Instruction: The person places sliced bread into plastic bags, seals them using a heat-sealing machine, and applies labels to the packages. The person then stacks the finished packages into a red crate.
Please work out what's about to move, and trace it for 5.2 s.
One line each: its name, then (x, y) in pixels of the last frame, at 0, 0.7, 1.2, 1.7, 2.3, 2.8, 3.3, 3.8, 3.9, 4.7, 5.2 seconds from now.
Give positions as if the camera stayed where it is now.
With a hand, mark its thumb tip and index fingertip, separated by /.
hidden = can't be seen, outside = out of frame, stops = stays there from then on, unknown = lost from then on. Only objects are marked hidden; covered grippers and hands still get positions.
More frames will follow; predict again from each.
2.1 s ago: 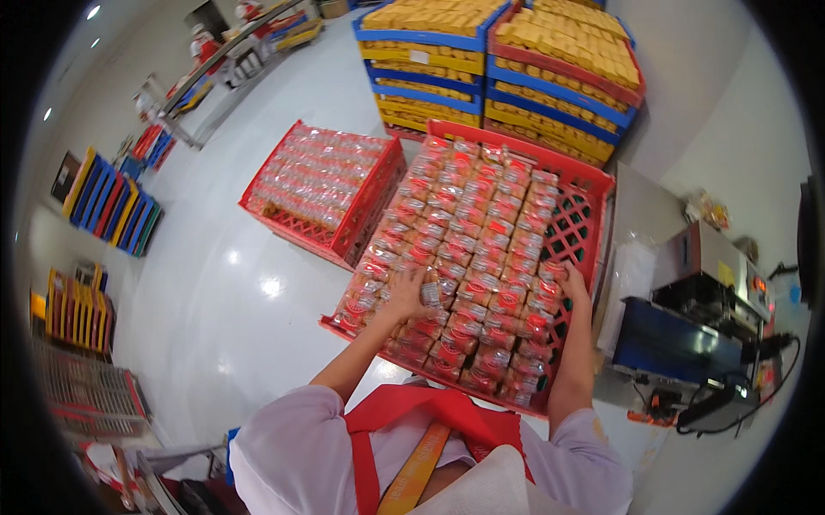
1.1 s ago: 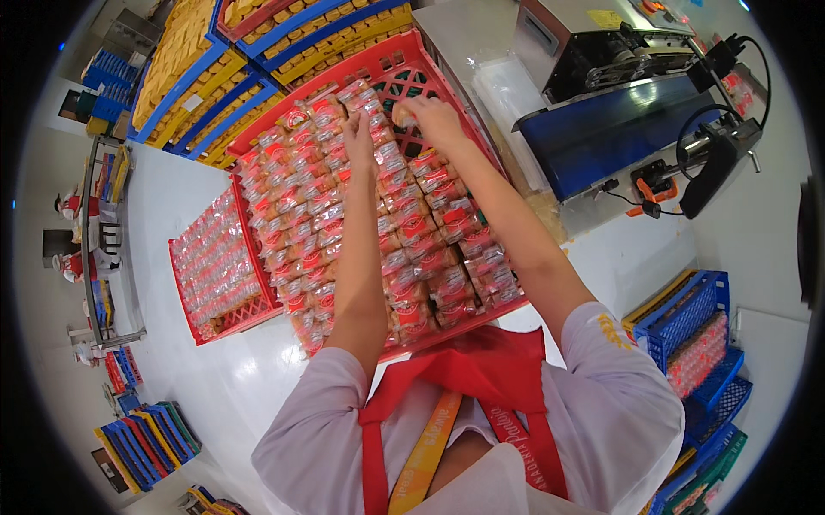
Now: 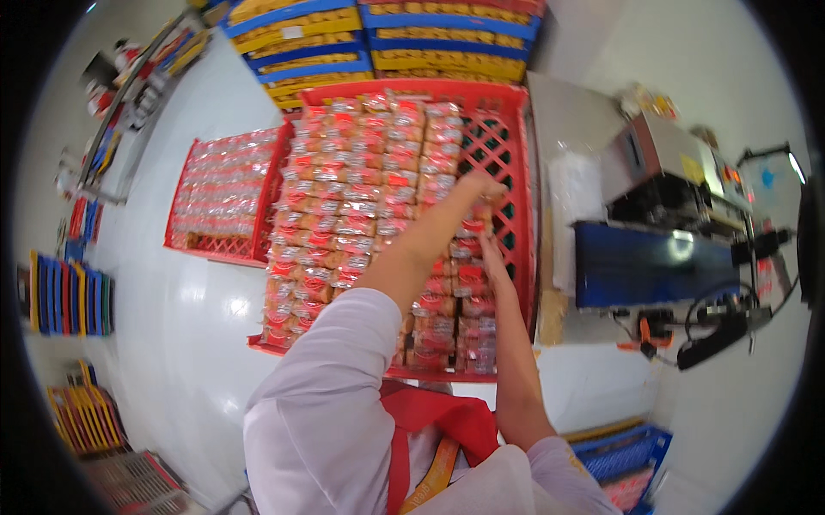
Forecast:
left hand: (500, 199)/(489, 197) (490, 234)/(480, 199) (401, 382)/(418, 363) (377, 374)/(386, 363) (325, 331)/(325, 327) (320, 324)/(318, 325) stops
right hand: (484, 228)/(484, 228) (513, 245)/(511, 242) (479, 296)/(499, 290) (434, 357)/(441, 346) (428, 294)/(442, 273) (423, 266)/(440, 255) (429, 217)/(440, 206) (445, 223)/(443, 212) (447, 223)/(444, 213) (420, 209)/(438, 200) (418, 203)/(429, 174)

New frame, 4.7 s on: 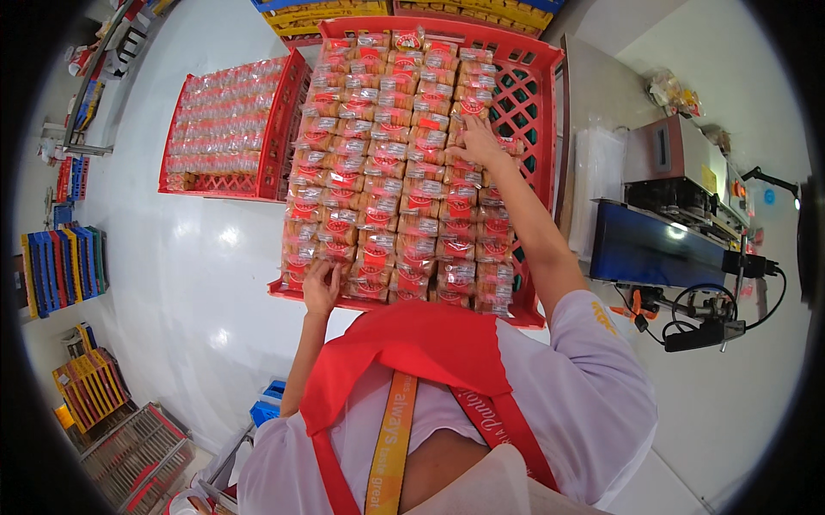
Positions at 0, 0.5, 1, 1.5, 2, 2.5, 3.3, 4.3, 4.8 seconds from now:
clear bag of sliced bread: hidden hidden hidden hidden (734, 320) (737, 301) (764, 291) (752, 272) (751, 278)
left hand: (339, 267)/(336, 270) (339, 265)/(336, 267) (476, 287)/(478, 284) (519, 358)/(515, 354) (551, 309)/(543, 305) (686, 332)/(683, 328) (751, 284)/(758, 269) (743, 258)/(745, 248) (743, 244)/(741, 240)
right hand: (448, 153)/(465, 145) (446, 147)/(458, 118) (445, 335)/(451, 320) (548, 414)/(558, 407) (641, 384)/(643, 386) (713, 294)/(719, 295) (762, 282)/(760, 282) (741, 258)/(746, 254) (754, 263)/(750, 264)

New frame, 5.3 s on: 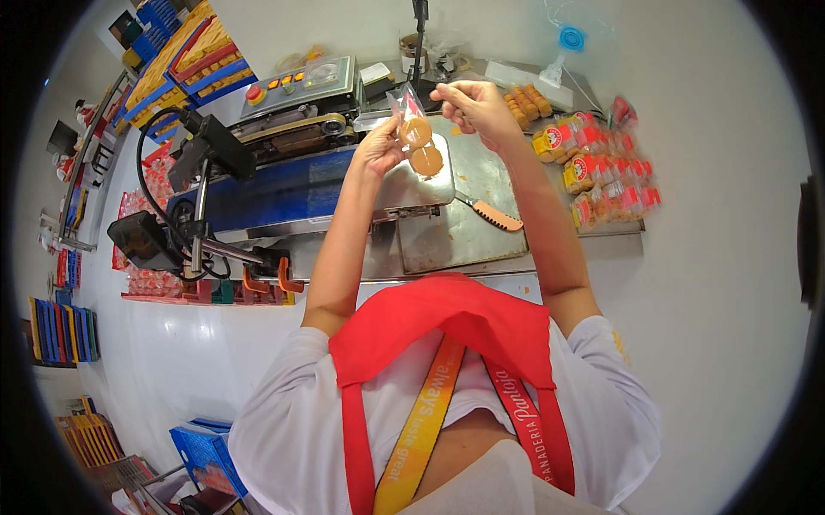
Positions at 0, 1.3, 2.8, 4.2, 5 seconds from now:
clear bag of sliced bread: (416, 139) (403, 140) (387, 156) (299, 158) (299, 158)
bread bag with red and yellow label: (586, 210) (586, 210) (586, 210) (500, 155) (448, 151)
left hand: (397, 112)/(406, 114) (381, 123)/(383, 119) (370, 140)/(367, 123) (499, 154)/(497, 131) (446, 114)/(450, 121)
right hand: (439, 88)/(434, 99) (422, 117)/(420, 118) (377, 134)/(379, 126) (524, 126)/(525, 125) (493, 113)/(476, 129)

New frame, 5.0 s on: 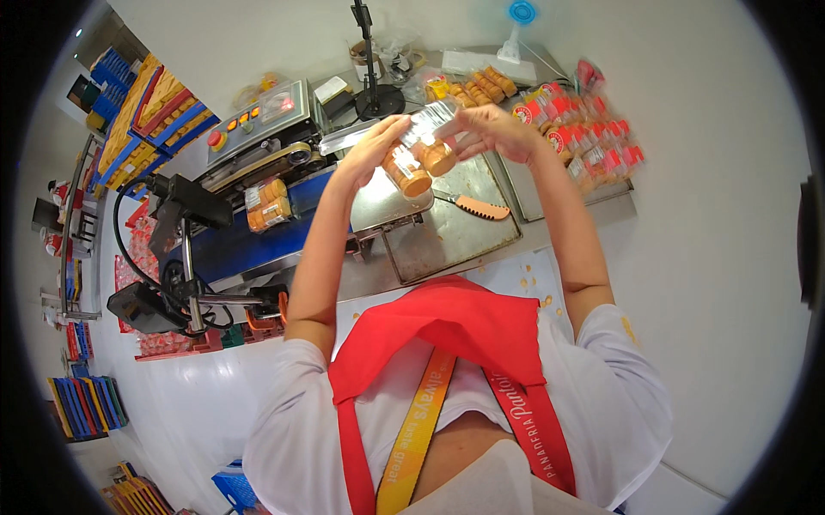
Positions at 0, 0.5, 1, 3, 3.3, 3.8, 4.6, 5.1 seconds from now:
bread bag with red and yellow label: (420, 152) (503, 86) (487, 73) (376, 128) (379, 151) (378, 160) (383, 169) (385, 171)
left hand: (409, 119)/(416, 123) (514, 118)/(464, 43) (513, 79)/(488, 61) (353, 127)/(351, 120) (353, 136)/(350, 132) (352, 137)/(354, 132) (362, 139)/(361, 135) (361, 139)/(353, 132)
right hand: (455, 109)/(442, 128) (489, 111)/(476, 104) (518, 114)/(506, 112) (393, 111)/(394, 111) (393, 124)/(395, 126) (388, 124)/(389, 125) (396, 131)/(398, 133) (399, 130)/(400, 130)

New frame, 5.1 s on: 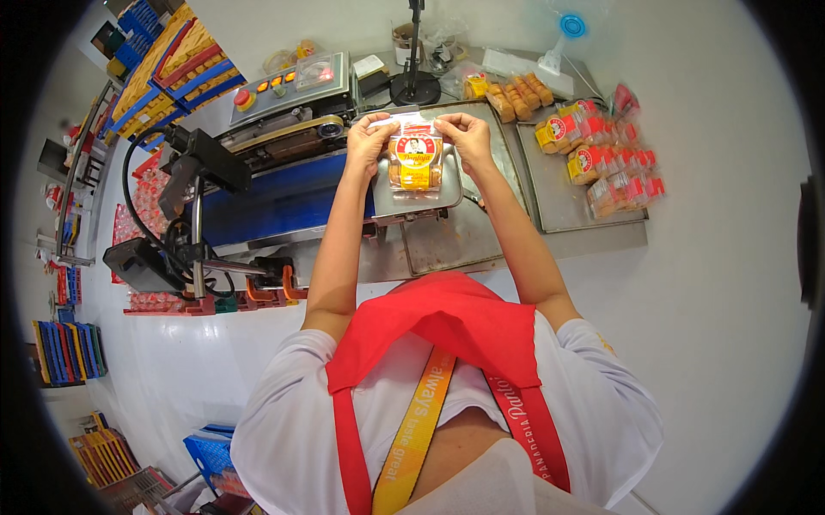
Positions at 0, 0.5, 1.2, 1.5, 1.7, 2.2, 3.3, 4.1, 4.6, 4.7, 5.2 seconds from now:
bread bag with red and yellow label: (415, 160) (446, 117) (498, 60) (491, 55) (491, 52) (487, 54) (452, 50) (458, 77) (439, 90) (425, 98) (403, 129)
left hand: (397, 123)/(389, 114) (432, 126)/(427, 95) (516, 114)/(507, 40) (501, 93)/(507, 49) (506, 97)/(514, 50) (489, 72)/(494, 37) (467, 78)/(470, 39) (423, 60)/(461, 77) (409, 87)/(408, 68) (401, 97)/(387, 72) (385, 119)/(380, 111)
right hand: (438, 121)/(439, 121) (489, 87)/(486, 85) (519, 90)/(508, 82) (527, 99)/(518, 95) (531, 99)/(524, 93) (526, 89)/(519, 80) (505, 78)/(504, 73) (471, 71)/(480, 66) (464, 85)/(488, 50) (441, 115)/(463, 80) (419, 114)/(427, 110)

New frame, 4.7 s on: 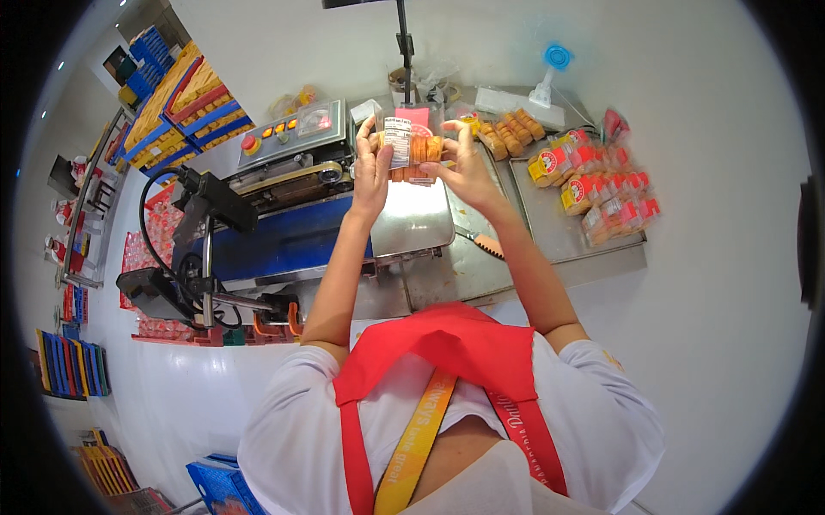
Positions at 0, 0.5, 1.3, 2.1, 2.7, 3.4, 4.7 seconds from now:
bread bag with red and yellow label: (412, 144) (393, 174) (396, 184) (393, 189) (360, 203) (329, 206) (283, 221)
bread bag with red and yellow label: (597, 227) (597, 227) (597, 227) (597, 227) (597, 227) (596, 220) (376, 152)
left hand: (389, 144)/(377, 120) (378, 165)/(373, 157) (376, 163)/(376, 158) (370, 166)/(371, 161) (362, 215)/(347, 185) (327, 225)/(314, 201) (345, 145)/(383, 135)
right hand: (427, 159)/(447, 124) (409, 158)/(416, 155) (415, 157)/(414, 156) (402, 161)/(406, 157) (349, 186)/(357, 177) (585, 221)/(602, 212) (416, 119)/(429, 103)

